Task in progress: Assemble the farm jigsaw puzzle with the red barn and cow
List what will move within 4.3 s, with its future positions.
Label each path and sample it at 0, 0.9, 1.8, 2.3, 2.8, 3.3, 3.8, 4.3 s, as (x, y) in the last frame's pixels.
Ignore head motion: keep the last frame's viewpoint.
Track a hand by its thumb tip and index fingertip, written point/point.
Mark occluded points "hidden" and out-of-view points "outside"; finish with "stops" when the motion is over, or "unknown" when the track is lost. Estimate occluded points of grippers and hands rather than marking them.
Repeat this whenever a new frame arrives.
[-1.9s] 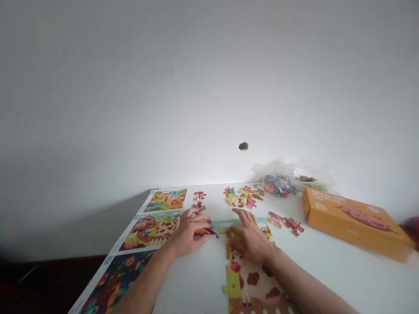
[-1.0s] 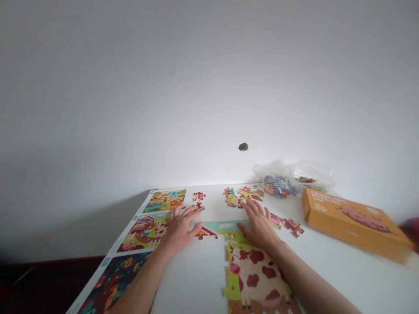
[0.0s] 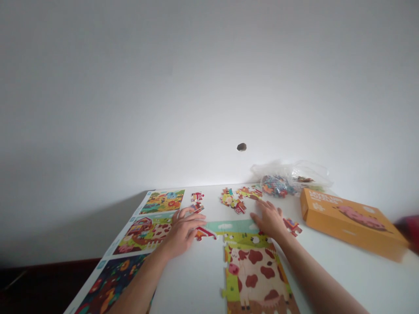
sky and barn roof puzzle piece: (257, 188) (257, 188) (257, 188) (257, 188) (256, 189) (251, 195) (253, 199) (244, 199)
dark red and blue puzzle piece: (197, 207) (197, 207) (197, 207) (197, 207) (205, 209) (215, 207) stops
left hand: (196, 228)/(206, 225) (196, 225)/(203, 228) (196, 227)/(205, 229) (198, 221)/(199, 209) (208, 215)/(206, 210) (223, 231)/(229, 222) (227, 242)/(237, 228) (203, 210)/(207, 200)
right hand: (254, 213)/(254, 204) (248, 217)/(244, 206) (256, 209)/(257, 195) (254, 205)/(254, 195) (251, 204)/(252, 194) (251, 201)/(251, 201) (255, 202)/(256, 197) (250, 203)/(248, 198)

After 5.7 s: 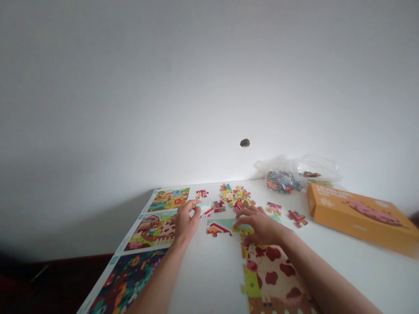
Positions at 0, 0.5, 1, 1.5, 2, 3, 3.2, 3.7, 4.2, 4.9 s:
sky and barn roof puzzle piece: (205, 210) (203, 222) (204, 224) (205, 226) (204, 225) hidden hidden hidden hidden hidden
left hand: (198, 207)/(201, 204) (195, 214)/(199, 215) (203, 218)/(206, 219) (204, 217)/(207, 217) (209, 225)/(208, 222) (210, 224)/(209, 227) (212, 225)/(210, 228) stops
right hand: (245, 246)/(235, 229) (245, 244)/(235, 229) (245, 244)/(235, 229) (246, 245)/(235, 229) (246, 245)/(235, 229) (248, 246)/(239, 223) (260, 250)/(246, 219) stops

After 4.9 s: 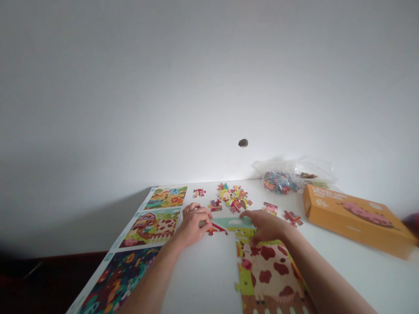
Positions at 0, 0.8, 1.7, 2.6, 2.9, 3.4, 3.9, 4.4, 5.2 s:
pink pig puzzle piece: (270, 208) (270, 208) (270, 208) (270, 208) (270, 208) (270, 208) (270, 208) (270, 208) (262, 202)
left hand: (210, 223)/(208, 229) (210, 222)/(207, 229) (211, 223)/(208, 229) (210, 223)/(209, 228) (210, 223)/(209, 229) (210, 223)/(209, 228) (210, 223)/(209, 228) (210, 223)/(210, 226) (210, 221)/(214, 218)
right hand: (254, 247)/(240, 218) (253, 247)/(238, 216) (244, 231)/(239, 218) (242, 228)/(238, 214) (242, 228)/(238, 214) (242, 228)/(238, 213) (242, 228)/(238, 213) (247, 214)/(246, 209) (261, 205)/(265, 201)

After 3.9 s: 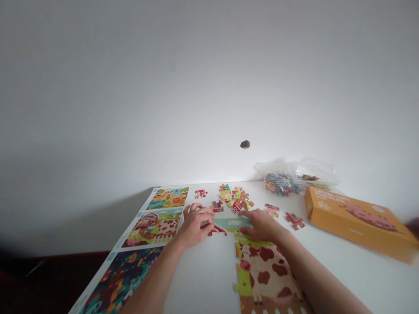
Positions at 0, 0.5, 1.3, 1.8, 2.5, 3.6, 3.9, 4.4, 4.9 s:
pink pig puzzle piece: (272, 210) (272, 210) (264, 203) (228, 217) (224, 216) (223, 216) (223, 216) (240, 203) (257, 202)
left hand: (211, 224)/(211, 229) (212, 223)/(211, 227) (211, 222)/(216, 219) (222, 230)/(224, 207) (221, 226)/(221, 209) (220, 222)/(218, 208) (220, 222)/(219, 208) (216, 218)/(216, 206) (218, 223)/(220, 213)
right hand: (244, 229)/(239, 214) (249, 215)/(248, 210) (262, 206)/(267, 202) (233, 216)/(229, 215) (237, 219)/(229, 211) (232, 226)/(227, 207) (231, 225)/(227, 209) (243, 212)/(243, 200) (258, 206)/(263, 203)

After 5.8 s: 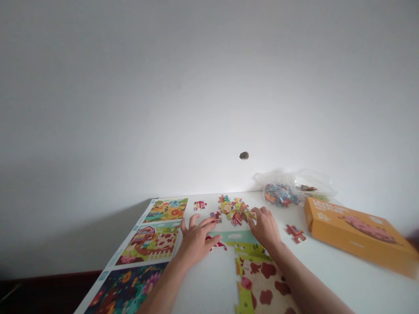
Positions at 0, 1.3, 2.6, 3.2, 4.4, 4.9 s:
red barn window puzzle piece: (296, 234) (296, 234) hidden (267, 214) (221, 227) (219, 225)
right hand: (251, 216)/(252, 213) (249, 222)/(245, 218) (280, 223)/(280, 217) (266, 215)/(265, 205) (231, 231)/(229, 219) (231, 238)/(226, 219)

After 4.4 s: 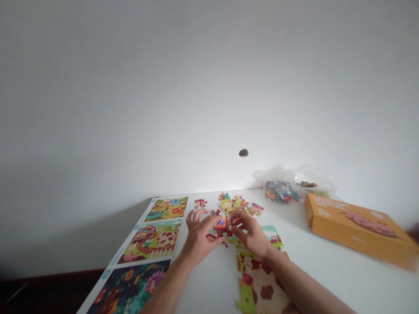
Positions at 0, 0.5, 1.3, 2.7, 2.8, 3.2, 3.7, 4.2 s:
right hand: (232, 228)/(230, 217) (232, 235)/(227, 217) (231, 234)/(227, 218) (232, 234)/(227, 218) (232, 236)/(227, 219) (247, 225)/(241, 217) (239, 230)/(234, 216) (234, 236)/(230, 219)

